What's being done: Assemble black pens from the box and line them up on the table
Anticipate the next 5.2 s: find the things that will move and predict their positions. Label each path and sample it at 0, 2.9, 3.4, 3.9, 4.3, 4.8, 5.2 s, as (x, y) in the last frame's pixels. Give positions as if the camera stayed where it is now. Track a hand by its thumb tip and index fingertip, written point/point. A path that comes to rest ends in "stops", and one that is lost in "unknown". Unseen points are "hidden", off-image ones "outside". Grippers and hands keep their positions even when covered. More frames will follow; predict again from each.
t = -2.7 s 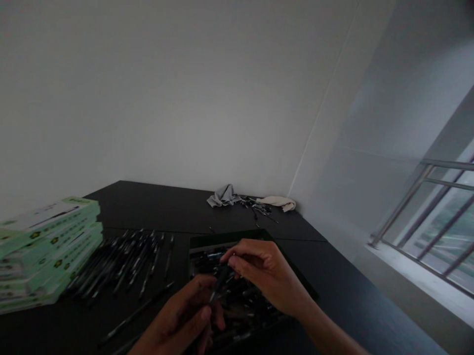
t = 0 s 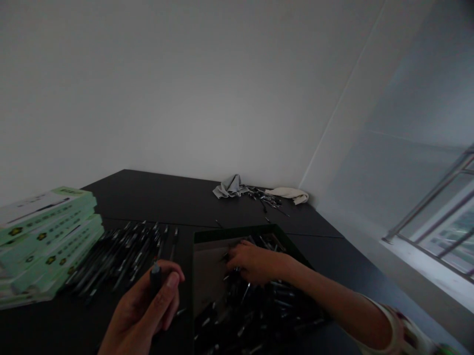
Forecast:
black pen barrel: (155, 290) hidden hidden (173, 312) (180, 310) (167, 298) (165, 290)

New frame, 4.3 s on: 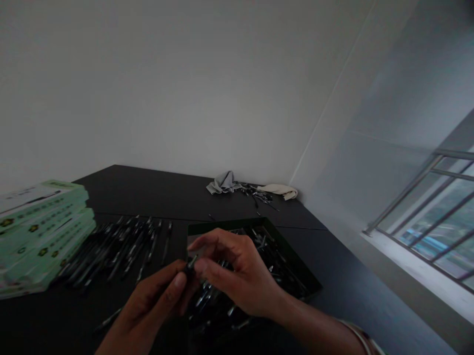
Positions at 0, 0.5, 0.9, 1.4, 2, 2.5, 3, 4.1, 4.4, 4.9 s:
black pen barrel: (176, 287) (165, 277) (163, 271) (164, 267) (168, 270) (178, 277) (179, 285) (171, 288) stops
silver pen tip: hidden hidden hidden hidden hidden (216, 233) (207, 258) (193, 262) stops
left hand: (187, 275)/(188, 300) (166, 263)/(176, 260) (164, 257)/(173, 256) (164, 255)/(173, 254) (172, 257)/(181, 257) (186, 274)/(191, 287) (190, 286)/(199, 268) (195, 277)/(202, 279) (196, 279)/(202, 282) (193, 281)/(200, 283)

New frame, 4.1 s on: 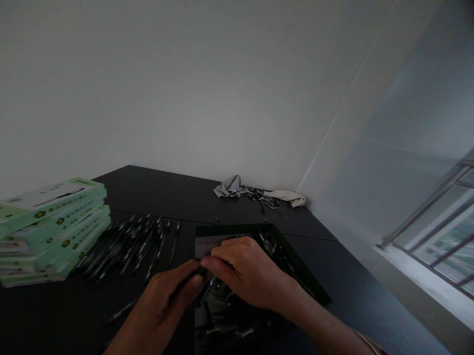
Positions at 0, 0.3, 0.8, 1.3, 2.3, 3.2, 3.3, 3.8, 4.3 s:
black pen barrel: (182, 286) (183, 286) (182, 287) (178, 282) (181, 289) (177, 286) (176, 287) (150, 288) (155, 293)
silver pen tip: (203, 262) (203, 262) (204, 261) (204, 260) hidden (203, 261) (204, 261) (149, 229) (163, 233)
left hand: (205, 277)/(210, 281) (206, 279)/(210, 284) (203, 282)/(208, 284) (203, 274)/(208, 272) (202, 283)/(208, 284) (198, 280)/(203, 289) (200, 280)/(201, 298) (154, 248)/(160, 247) (165, 255)/(167, 255)
right hand: (204, 266)/(220, 278) (209, 267)/(214, 274) (206, 264)/(217, 277) (206, 264)/(210, 268) (210, 269)/(211, 273) (199, 266)/(207, 266) (198, 267)/(205, 265) outside/(148, 300) outside/(133, 328)

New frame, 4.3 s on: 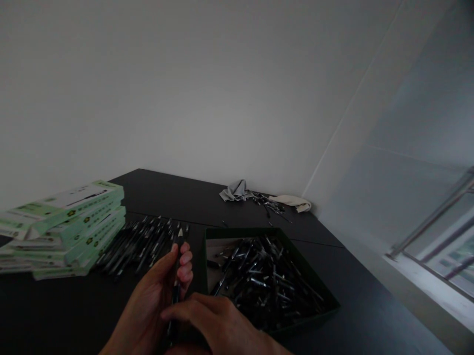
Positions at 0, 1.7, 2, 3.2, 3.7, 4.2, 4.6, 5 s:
black pen: (148, 302) (148, 302) (142, 293) (170, 288) (156, 267) (156, 267) hidden hidden
black pen: hidden (153, 320) (153, 320) (176, 298) hidden hidden hidden hidden
left hand: (182, 253)/(185, 252) (138, 249)/(135, 234) (121, 256)/(122, 242) (118, 258)/(122, 245) (126, 258)/(129, 246) (131, 258)/(133, 247) (167, 258)/(167, 245) (221, 256)/(223, 242)
right hand: outside/(157, 318) (167, 264)/(173, 256) (179, 313)/(160, 279) (164, 286)/(165, 260) unknown

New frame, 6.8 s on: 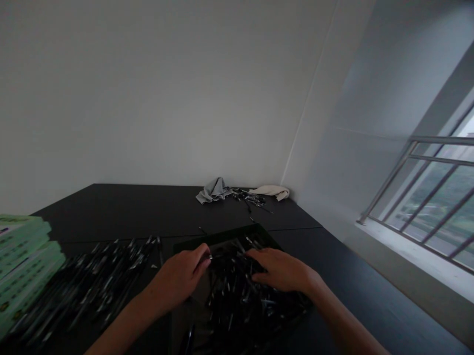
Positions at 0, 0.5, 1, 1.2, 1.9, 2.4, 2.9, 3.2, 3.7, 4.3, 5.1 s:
black pen barrel: hidden hidden hidden hidden hidden hidden (221, 257) (220, 246) (225, 251) (220, 243) (200, 233)
left hand: (208, 260)/(210, 262) (194, 270)/(201, 263) (201, 252)/(205, 248) (200, 253)/(205, 250) (205, 264)/(210, 258) (223, 270)/(228, 255) (213, 253)/(216, 265) (210, 245)/(213, 252) (213, 245)/(219, 249) (220, 254)/(223, 263) (206, 234)/(211, 236)
right hand: (255, 279)/(245, 257) (254, 277)/(242, 275) (253, 263)/(247, 258) (261, 300)/(253, 255) (243, 285)/(233, 271) (249, 272)/(235, 263) (257, 270)/(246, 262) (262, 274)/(250, 260) (244, 256)/(234, 242) (251, 251)/(241, 246) (264, 268)/(255, 261)

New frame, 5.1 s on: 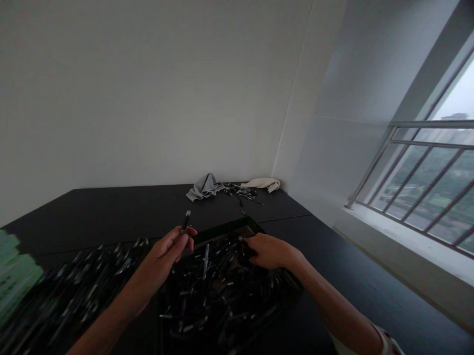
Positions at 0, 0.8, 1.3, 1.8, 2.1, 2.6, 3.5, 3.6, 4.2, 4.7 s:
black pen barrel: (184, 232) (179, 244) (194, 248) (212, 283) (215, 291) (214, 291) (214, 291) (214, 289) (185, 243) (182, 240)
thin pen refill: hidden hidden (258, 239) (298, 232) (308, 242) (291, 245) (253, 256) (236, 267) hidden hidden
left hand: (191, 233)/(196, 234) (193, 236)/(198, 250) (195, 239)/(210, 245) (219, 283)/(226, 278) (224, 288)/(232, 286) (225, 284)/(234, 293) (228, 285)/(235, 303) (227, 283)/(230, 311) (189, 240)/(193, 237) (188, 236)/(189, 236)
right hand: (253, 260)/(245, 254) (263, 293)/(257, 288) (256, 242)/(253, 247) (287, 235)/(279, 237) (291, 251)/(285, 252) (273, 255)/(270, 256) (239, 272)/(237, 270) (231, 278)/(226, 263) (247, 286)/(236, 262) (255, 265)/(248, 260)

